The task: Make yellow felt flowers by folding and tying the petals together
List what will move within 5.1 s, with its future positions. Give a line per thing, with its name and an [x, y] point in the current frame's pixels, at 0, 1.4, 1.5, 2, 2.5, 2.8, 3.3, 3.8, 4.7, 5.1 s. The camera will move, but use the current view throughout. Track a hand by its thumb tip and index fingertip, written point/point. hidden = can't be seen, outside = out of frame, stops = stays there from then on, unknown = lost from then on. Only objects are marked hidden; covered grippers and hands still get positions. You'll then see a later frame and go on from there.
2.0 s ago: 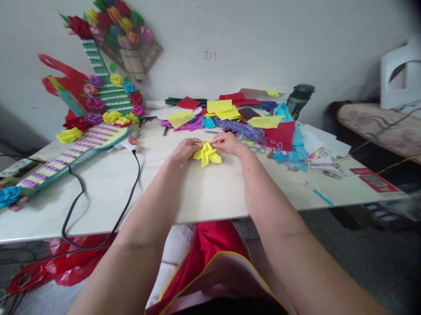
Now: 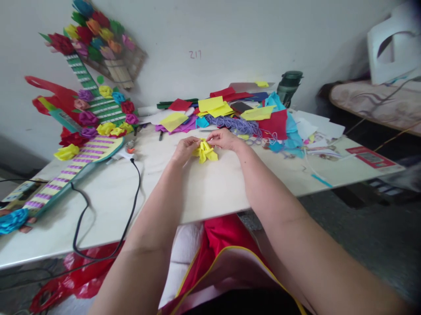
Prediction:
yellow felt flower: [205, 151] [201, 148] [200, 148] [196, 147] [202, 149] stops
left hand: [205, 142]/[201, 143] [197, 137]/[200, 137] [196, 136]/[200, 137] [193, 137]/[201, 138] [193, 146]/[199, 140] [197, 149]/[201, 142] stops

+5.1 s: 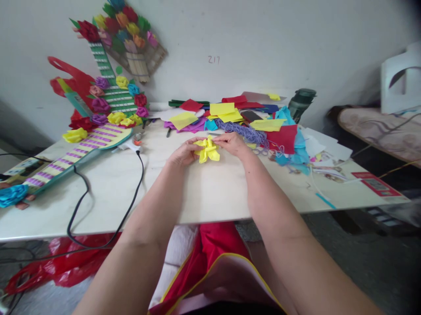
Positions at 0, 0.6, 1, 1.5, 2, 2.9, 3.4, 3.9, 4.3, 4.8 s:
yellow felt flower: [208, 150] [207, 150] [206, 149] [205, 145] [209, 142] [213, 146] [211, 145] [209, 135] [211, 137] [205, 149]
left hand: [203, 149]/[205, 140] [204, 148]/[205, 140] [203, 148]/[204, 140] [202, 146]/[201, 137] [206, 147]/[204, 136] [204, 140]/[207, 138] [200, 135]/[208, 136] [196, 133]/[202, 128] [197, 133]/[205, 129] [200, 134]/[201, 133]
right hand: [214, 143]/[210, 141] [214, 142]/[210, 141] [213, 142]/[209, 141] [216, 140]/[218, 140] [214, 138]/[217, 141] [218, 137]/[219, 139] [218, 135]/[216, 134] [218, 136]/[221, 143] [219, 139]/[218, 139] [215, 146]/[212, 146]

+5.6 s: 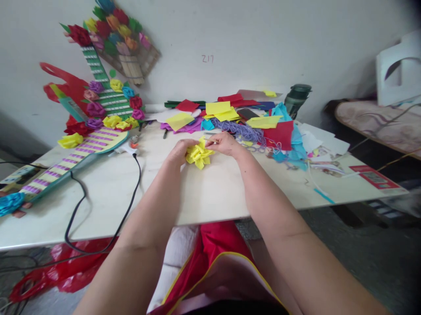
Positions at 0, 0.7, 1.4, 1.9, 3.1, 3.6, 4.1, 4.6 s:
left hand: [199, 143]/[198, 143] [198, 138]/[196, 138] [205, 142]/[204, 143] [206, 143]/[204, 142] [205, 146]/[202, 141] [208, 148]/[204, 144] [204, 144]/[201, 141] [204, 143]/[200, 141]
right hand: [208, 148]/[204, 147] [214, 139]/[212, 141] [213, 140]/[209, 136] [210, 139]/[205, 135] [209, 139]/[204, 135] [210, 140]/[205, 136] [210, 138]/[214, 144] [209, 144]/[208, 144]

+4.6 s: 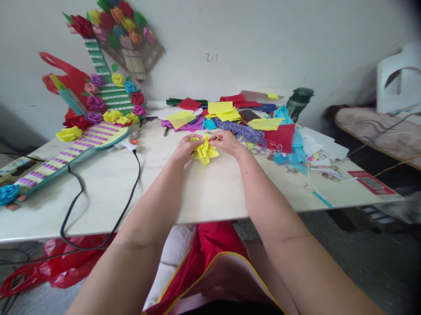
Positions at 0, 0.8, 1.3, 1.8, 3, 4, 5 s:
right hand: [211, 143]/[209, 144] [209, 142]/[219, 144] [210, 142]/[221, 143] [212, 141]/[219, 146] [212, 134]/[211, 140] [209, 142]/[206, 144] [208, 144]/[204, 145]

